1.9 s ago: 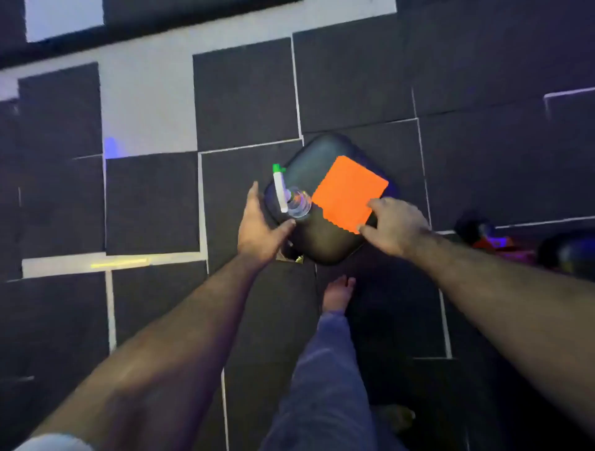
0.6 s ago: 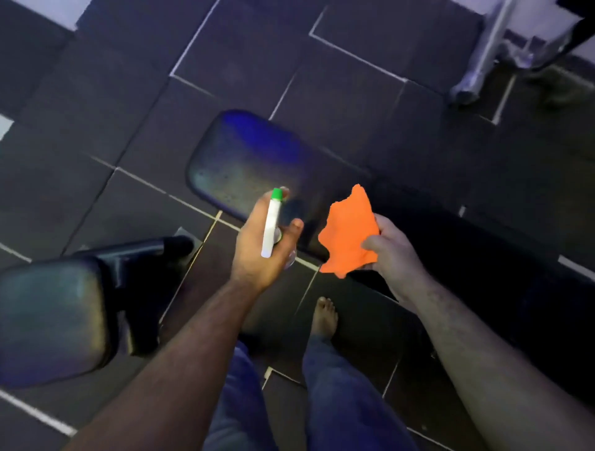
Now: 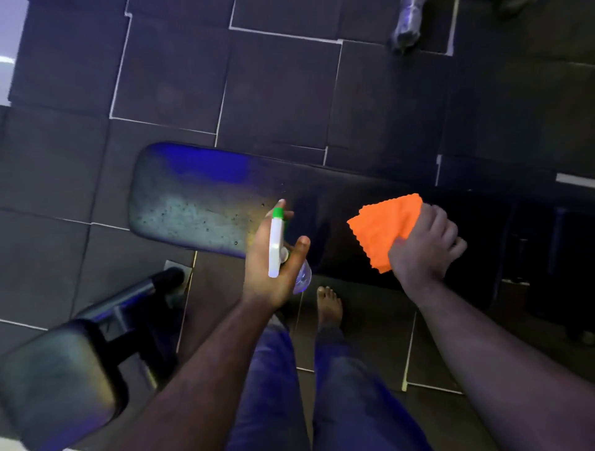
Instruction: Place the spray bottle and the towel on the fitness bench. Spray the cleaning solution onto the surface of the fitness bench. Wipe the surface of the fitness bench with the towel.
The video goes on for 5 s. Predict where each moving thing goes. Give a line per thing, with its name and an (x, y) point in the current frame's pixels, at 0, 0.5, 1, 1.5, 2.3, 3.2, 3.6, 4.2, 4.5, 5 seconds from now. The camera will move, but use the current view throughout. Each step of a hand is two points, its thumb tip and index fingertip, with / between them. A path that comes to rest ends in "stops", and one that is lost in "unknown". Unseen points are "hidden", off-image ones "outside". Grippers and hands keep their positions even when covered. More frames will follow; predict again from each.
clear spray bottle with white and green trigger: (283, 255) (148, 281) (143, 291) (162, 250) (211, 240) (271, 238) (338, 218) (397, 213) stops
orange towel: (386, 229) (406, 235) (406, 235) (406, 235) (406, 235) (398, 222) (378, 233) (393, 280) (312, 272) (132, 212)
left hand: (301, 236)/(288, 205) (137, 236)/(149, 239) (136, 225)/(143, 252) (164, 186)/(166, 201) (231, 179)/(218, 198) (316, 193)/(295, 208) (382, 180)/(367, 193) (420, 232)/(407, 165) (297, 288)/(324, 258) (105, 217)/(96, 195)
right hand: (399, 242)/(423, 211) (199, 246)/(204, 207) (195, 240)/(198, 200) (217, 239)/(212, 201) (285, 244)/(298, 208) (364, 234)/(385, 205) (423, 240)/(428, 237) (425, 295)/(434, 282) (329, 277)/(322, 263) (205, 222)/(221, 193)

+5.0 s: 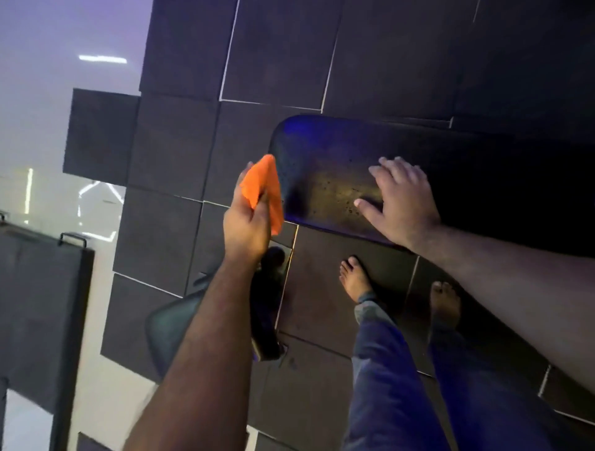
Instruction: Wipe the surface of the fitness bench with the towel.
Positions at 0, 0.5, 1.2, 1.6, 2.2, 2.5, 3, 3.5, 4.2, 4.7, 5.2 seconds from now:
orange towel: (265, 191) (299, 193) (286, 182) (321, 152) (318, 148) (374, 165) (401, 185) (396, 208) (477, 203) (506, 201) (482, 182)
left hand: (263, 195)/(251, 172) (328, 187)/(298, 155) (307, 164)/(280, 142) (357, 146)/(349, 112) (355, 131)/(345, 101) (419, 167)/(417, 128) (448, 190)/(448, 148) (442, 208)/(432, 170) (529, 225)/(542, 183) (569, 218)/(576, 172) (548, 177)/(527, 136)
right hand: (358, 203)/(374, 170) (367, 191)/(387, 148) (367, 189)/(386, 147) (367, 189)/(390, 147) (444, 187)/(488, 149) (464, 198)/(516, 161) (467, 199)/(516, 162) (474, 199)/(517, 162) (535, 263)/(569, 231) (553, 260)/(580, 230) (585, 252)/(592, 232)

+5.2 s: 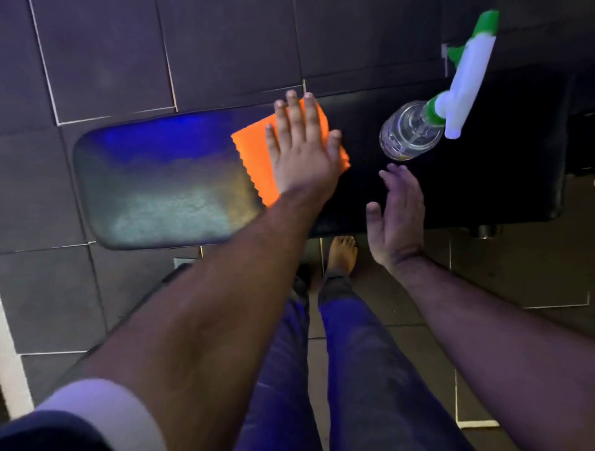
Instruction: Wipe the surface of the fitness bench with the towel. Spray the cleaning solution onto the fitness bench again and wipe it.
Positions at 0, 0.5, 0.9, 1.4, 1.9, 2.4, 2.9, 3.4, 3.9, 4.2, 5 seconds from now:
clear spray bottle with white and green trigger: (430, 114) (420, 113) (434, 188) (415, 268) (488, 283) (522, 221) (481, 214) (421, 198) (279, 111) (169, 136) (145, 158)
orange towel: (290, 152) (279, 182) (283, 172) (283, 172) (283, 172) (283, 172) (283, 172) (287, 171) (295, 186) (279, 175) (343, 200)
left hand: (333, 132)/(305, 95) (319, 193)/(316, 148) (373, 182)/(374, 119) (377, 207)/(371, 146) (404, 221)/(429, 152) (406, 221)/(430, 152) (381, 207)/(387, 141) (348, 210)/(332, 142) (302, 158)/(262, 117) (209, 155)/(154, 132) (296, 167)/(255, 129)
right hand: (375, 196)/(389, 172) (409, 113)/(480, 57) (452, 167)/(451, 131) (416, 242)/(422, 255) (511, 233)/(511, 250) (555, 161)/(548, 170) (481, 152)/(480, 155) (411, 141)/(412, 151) (239, 92)/(253, 38) (272, 165)/(277, 140) (322, 221)/(343, 180)

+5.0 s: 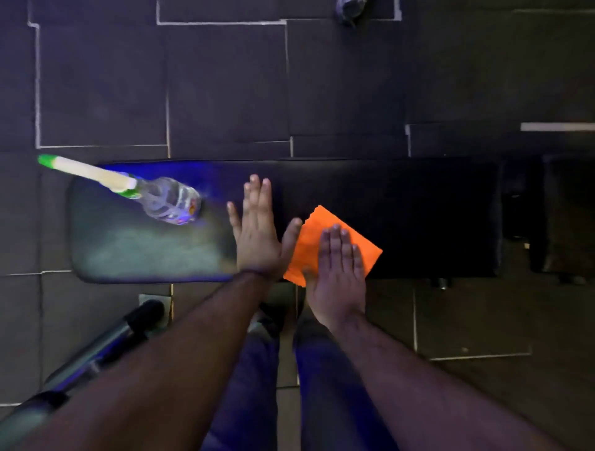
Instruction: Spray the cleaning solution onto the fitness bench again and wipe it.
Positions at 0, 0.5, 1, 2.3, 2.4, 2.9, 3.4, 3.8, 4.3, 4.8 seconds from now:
orange towel: (331, 249) (395, 238) (437, 226) (477, 220) (478, 210) (448, 190) (418, 194) (385, 239) (302, 244) (303, 256)
left hand: (294, 218)/(260, 183) (314, 221)/(296, 181) (316, 222)/(295, 180) (314, 223)/(295, 180) (314, 223)/(295, 180) (315, 222)/(295, 180) (318, 222)/(297, 181) (301, 212)/(269, 175) (232, 213)/(235, 199) (177, 176)/(81, 155)
right hand: (310, 267)/(332, 232) (375, 243)/(409, 218) (413, 222)/(453, 209) (459, 214)/(502, 209) (465, 193)/(509, 194) (430, 182)/(470, 172) (398, 186)/(436, 170) (364, 251)/(386, 216) (286, 257)/(298, 219) (290, 280)/(304, 236)

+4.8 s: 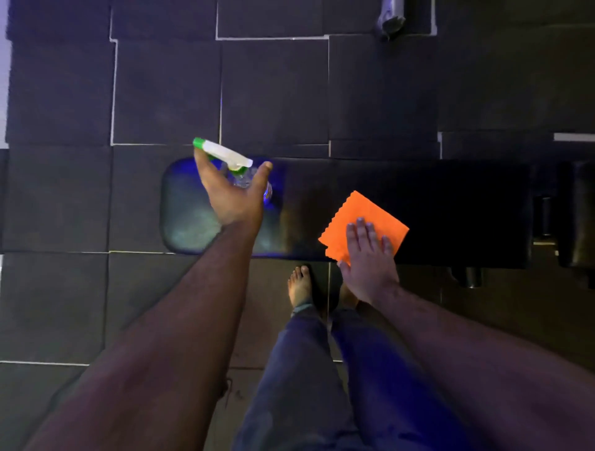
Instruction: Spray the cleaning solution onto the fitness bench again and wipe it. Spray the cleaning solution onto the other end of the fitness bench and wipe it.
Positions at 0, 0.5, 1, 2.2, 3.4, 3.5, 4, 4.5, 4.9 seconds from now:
clear spray bottle with white and green trigger: (244, 176) (348, 182) (537, 204) outside (554, 201) (514, 189) (290, 184) (274, 185) (274, 185)
orange towel: (363, 232) (388, 228) (469, 249) (469, 249) (469, 249) (469, 249) (382, 227) (371, 235) (534, 246)
left hand: (268, 166)/(199, 148) (387, 138)/(378, 130) outside outside outside/(580, 177) (574, 149)/(540, 159) (290, 156)/(273, 146) (298, 220)/(268, 222) (477, 198)/(461, 201)
right hand: (341, 259)/(355, 222) (386, 254)/(387, 225) (585, 255)/outside (586, 268)/outside (519, 247)/(546, 232) (481, 239)/(500, 221) (356, 227)/(377, 202) (353, 224)/(371, 223) (478, 234)/(486, 248)

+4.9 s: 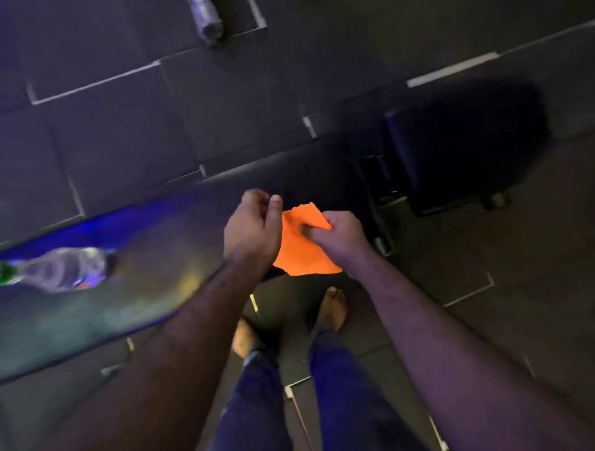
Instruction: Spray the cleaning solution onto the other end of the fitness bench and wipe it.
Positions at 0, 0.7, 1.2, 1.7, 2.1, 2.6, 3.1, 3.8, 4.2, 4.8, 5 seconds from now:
orange towel: (305, 240) (479, 174) (485, 160) (490, 160) (538, 140) (541, 108) (530, 104) (506, 112) (476, 144) (476, 150) (477, 174)
left hand: (273, 196)/(268, 202) (396, 186)/(378, 157) (394, 188)/(373, 157) (394, 189)/(373, 158) (392, 191)/(375, 160) (397, 190)/(375, 161) (399, 191)/(375, 164) (394, 193)/(374, 163) (394, 194)/(372, 165) (402, 189)/(371, 167) (402, 190)/(371, 168)
right hand: (300, 229)/(311, 241) (441, 183)/(468, 153) (422, 184)/(451, 154) (427, 181)/(460, 156) (495, 141)/(535, 132) (503, 105)/(545, 90) (475, 112)/(514, 89) (451, 130)/(480, 100) (421, 178)/(431, 142) (403, 194)/(428, 146) (434, 221)/(442, 173)

